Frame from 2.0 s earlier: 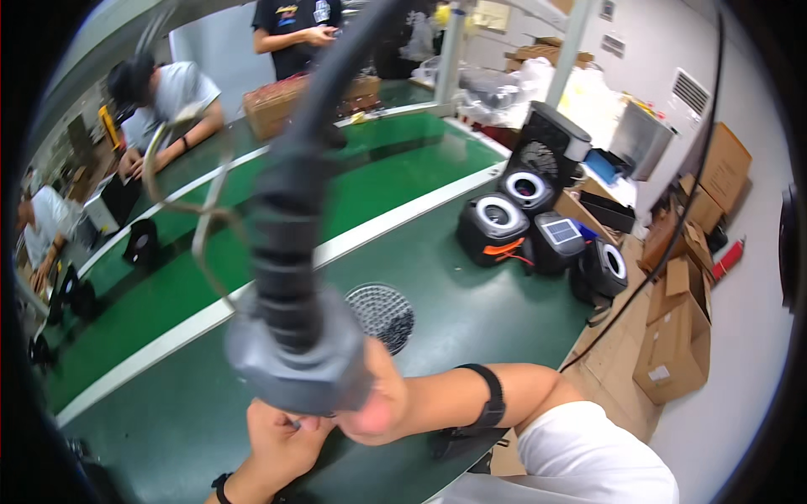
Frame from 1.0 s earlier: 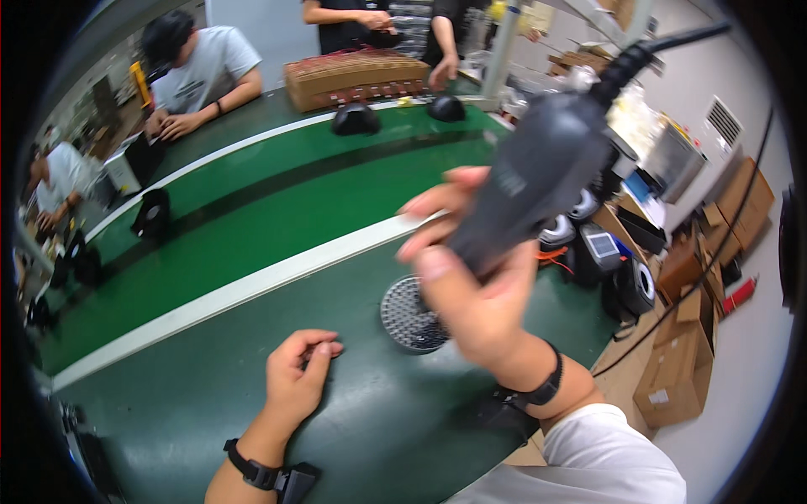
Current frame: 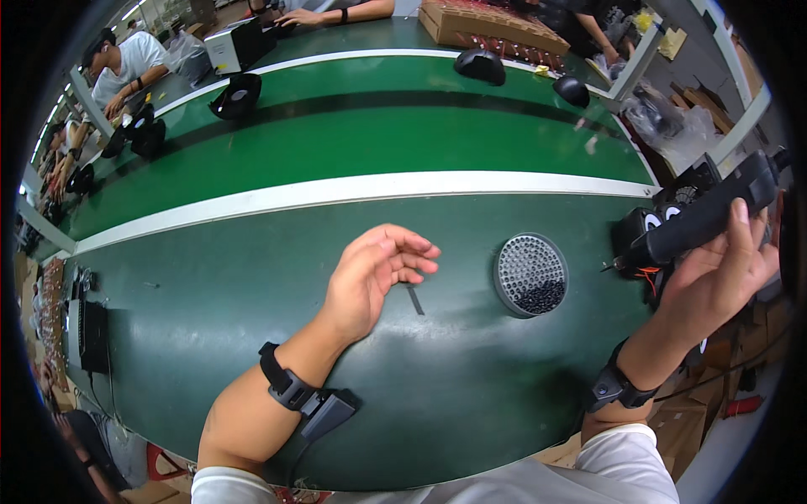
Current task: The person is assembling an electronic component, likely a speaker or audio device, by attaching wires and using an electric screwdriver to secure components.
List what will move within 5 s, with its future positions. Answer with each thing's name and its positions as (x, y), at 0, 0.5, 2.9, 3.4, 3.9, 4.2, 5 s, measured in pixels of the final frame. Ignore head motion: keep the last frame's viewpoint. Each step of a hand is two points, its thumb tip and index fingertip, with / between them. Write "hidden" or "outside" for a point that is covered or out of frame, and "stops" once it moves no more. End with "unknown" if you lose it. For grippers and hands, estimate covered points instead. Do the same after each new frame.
dark grey electric screwdriver: (706, 217) (726, 212) (732, 252) stops
black speaker housing with red wire: hidden hidden hidden hidden (511, 82) (511, 82) (417, 102)
left hand: (395, 246)/(422, 241) (385, 249)/(394, 261) unknown
right hand: (737, 208)/(758, 187) (668, 191)/(731, 171) unknown

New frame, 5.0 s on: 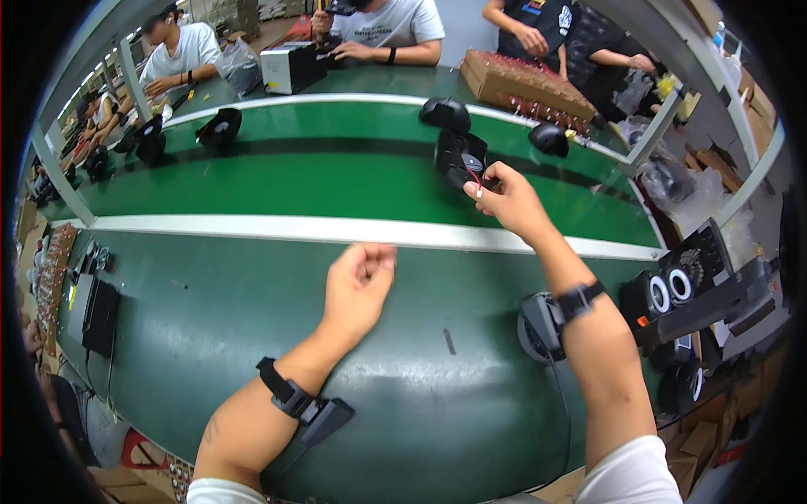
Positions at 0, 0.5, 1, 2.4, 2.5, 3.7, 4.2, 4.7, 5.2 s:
dark grey electric screwdriver: (712, 302) (712, 302) (712, 302) (712, 302) (712, 302) (620, 271) (631, 274) (606, 371) (561, 370)
black speaker housing with red wire: (462, 159) (468, 383) (465, 387) (462, 383) (465, 382) (466, 356) (455, 358) (457, 364) (462, 364)
left hand: (391, 264)/(390, 251) (438, 421)/(459, 354) (440, 424)/(458, 359) (429, 422)/(459, 387) (427, 423)/(455, 389) (426, 400)/(451, 362) (420, 404)/(446, 364) (419, 406)/(455, 367) (427, 401)/(460, 363)
right hand: (467, 190)/(484, 191) (529, 403)/(518, 389) (493, 403)/(467, 379) (710, 303)/(720, 279) (710, 303)/(720, 279) (600, 249)/(614, 234) (631, 250)/(646, 224) (623, 367)/(645, 377) (569, 365)/(580, 319)

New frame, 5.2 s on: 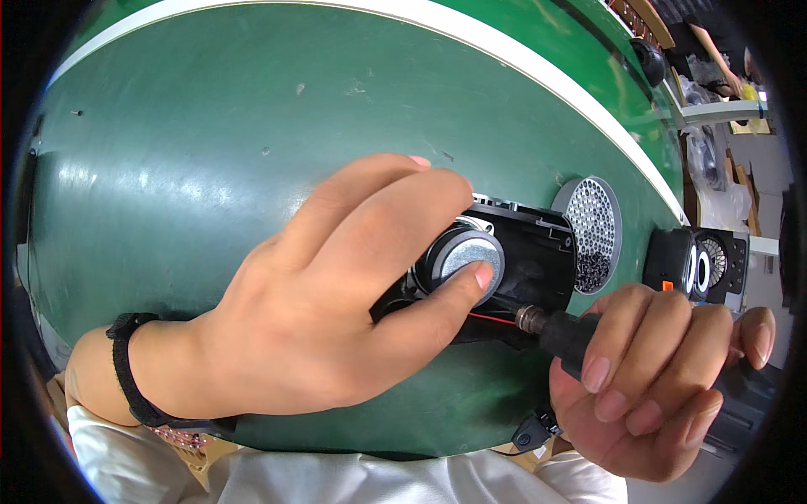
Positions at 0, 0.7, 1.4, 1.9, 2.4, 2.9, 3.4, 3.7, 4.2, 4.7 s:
dark grey electric screwdriver: (656, 372) (657, 375) (657, 377) (653, 387) (728, 345) (737, 247) (730, 228) (729, 237) (711, 338) (704, 312)
black speaker housing with red wire: (467, 271) (466, 268) (464, 267) (466, 270) (538, 286) (712, 300) (691, 291) (667, 283) (460, 274) (449, 272)
left hand: (389, 318)/(468, 273) (409, 323)/(482, 264) (404, 320)/(479, 256) (400, 326)/(478, 261) (407, 332)/(482, 279) (360, 313)/(445, 278) (361, 321)/(435, 282) (369, 317)/(444, 280) (399, 305)/(463, 275) (405, 320)/(471, 276)
right hand: (713, 415)/(749, 323) (693, 433)/(746, 347) (693, 433)/(747, 347) (678, 433)/(739, 367) unknown

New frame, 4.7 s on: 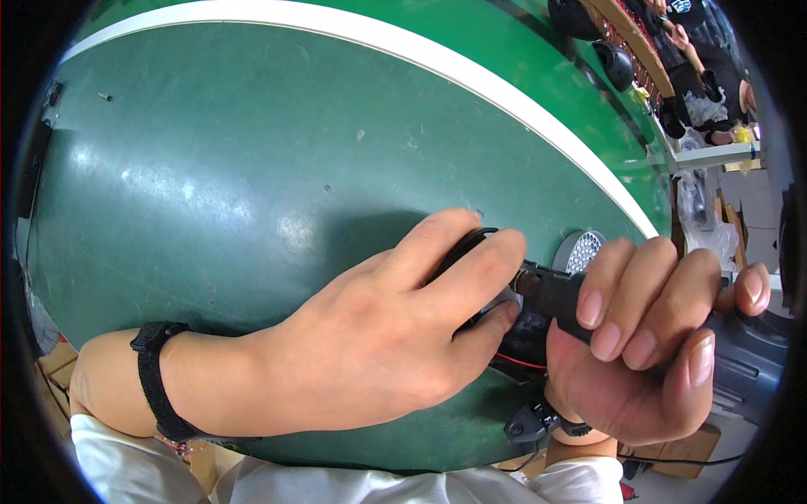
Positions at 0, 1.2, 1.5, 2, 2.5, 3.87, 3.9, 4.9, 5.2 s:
dark grey electric screwdriver: (668, 338) (659, 346) (665, 337) (713, 304) (740, 307) (750, 300) (750, 300) (719, 287) (714, 297)
black speaker housing with red wire: (492, 309) (487, 312) (491, 317) (519, 334) (544, 107) outside stops
black speaker housing with red wire: hidden hidden hidden outside outside outside outside (504, 296) (498, 301)
left hand: (433, 346)/(493, 312) (434, 338)/(468, 316) (442, 338)/(468, 316) (444, 339)/(484, 301) (459, 164)/(482, 113) outside outside (423, 348)/(476, 254) (426, 349)/(486, 270)
right hand: (714, 354)/(754, 266) (668, 330)/(720, 251) (658, 311)/(712, 224) (562, 250)/(632, 214) (729, 294)/(738, 268) (728, 272)/(738, 256) (728, 271)/(738, 254) (683, 266)/(699, 235) (676, 271)/(692, 241)

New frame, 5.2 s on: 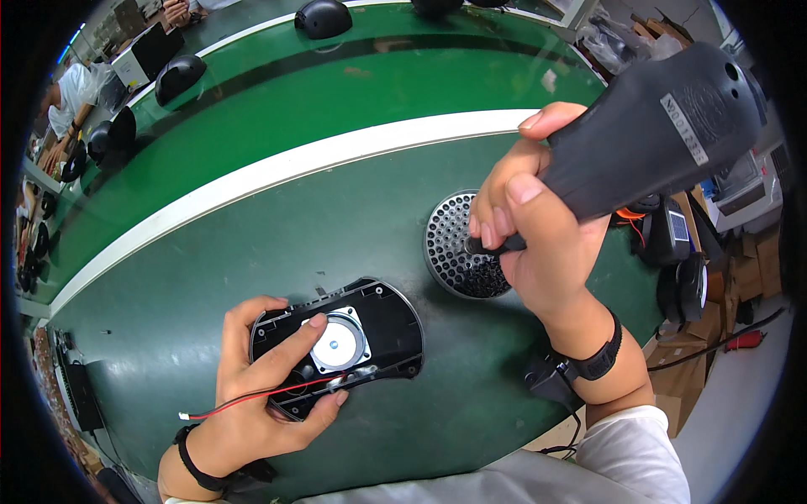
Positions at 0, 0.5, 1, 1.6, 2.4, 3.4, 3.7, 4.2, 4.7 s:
dark grey electric screwdriver: (624, 149) (610, 162) (578, 168) (602, 243) (352, 368) (437, 347) (444, 356) (421, 374) (387, 387)
black speaker housing with red wire: (337, 346) (350, 347) (351, 342) (334, 332) (358, 338) (356, 316) (368, 318) (375, 323) (360, 333)
left hand: (333, 398)/(320, 326) (339, 399)/(332, 329) (339, 391)/(344, 332) (339, 368)/(323, 310) (357, 359)/(355, 315) (374, 340)/(366, 296) (369, 346)/(363, 301) (360, 373)/(381, 290) (345, 367)/(342, 282)
right hand: (514, 179)/(523, 115) (513, 186)/(527, 132) (528, 173)/(527, 121) (682, 216)/(660, 120) (365, 425)/(221, 223) (436, 379)/(489, 280) (486, 461)/(461, 448) (433, 417)/(452, 360) (376, 424)/(406, 370)

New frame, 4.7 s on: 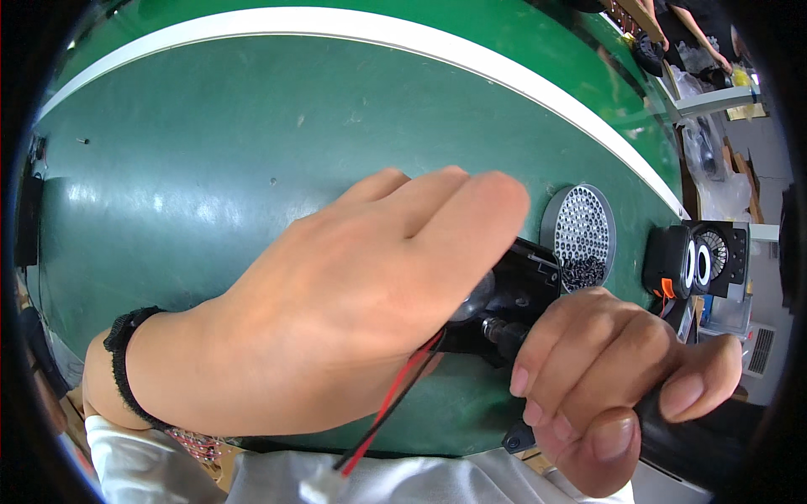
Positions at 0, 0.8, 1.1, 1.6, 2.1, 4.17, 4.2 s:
dark grey electric screwdriver: (643, 409) (722, 342) (740, 307) (725, 271) (723, 270) (590, 408) (590, 405)
black speaker housing with red wire: (482, 297) (478, 272) (468, 281) (438, 294) (445, 295) (451, 290) (452, 290)
left hand: (409, 323)/(498, 224) (327, 249)/(353, 153) (457, 374)/(508, 267) (400, 346)/(431, 258) (395, 362)/(454, 298) (420, 357)/(472, 297) (420, 358)/(473, 298)
right hand: (593, 452)/(696, 393) (765, 347)/(756, 348) (747, 293)/(759, 235) (701, 242)/(711, 202) (699, 241)/(708, 201) (634, 462)/(699, 382) (632, 462)/(701, 382)

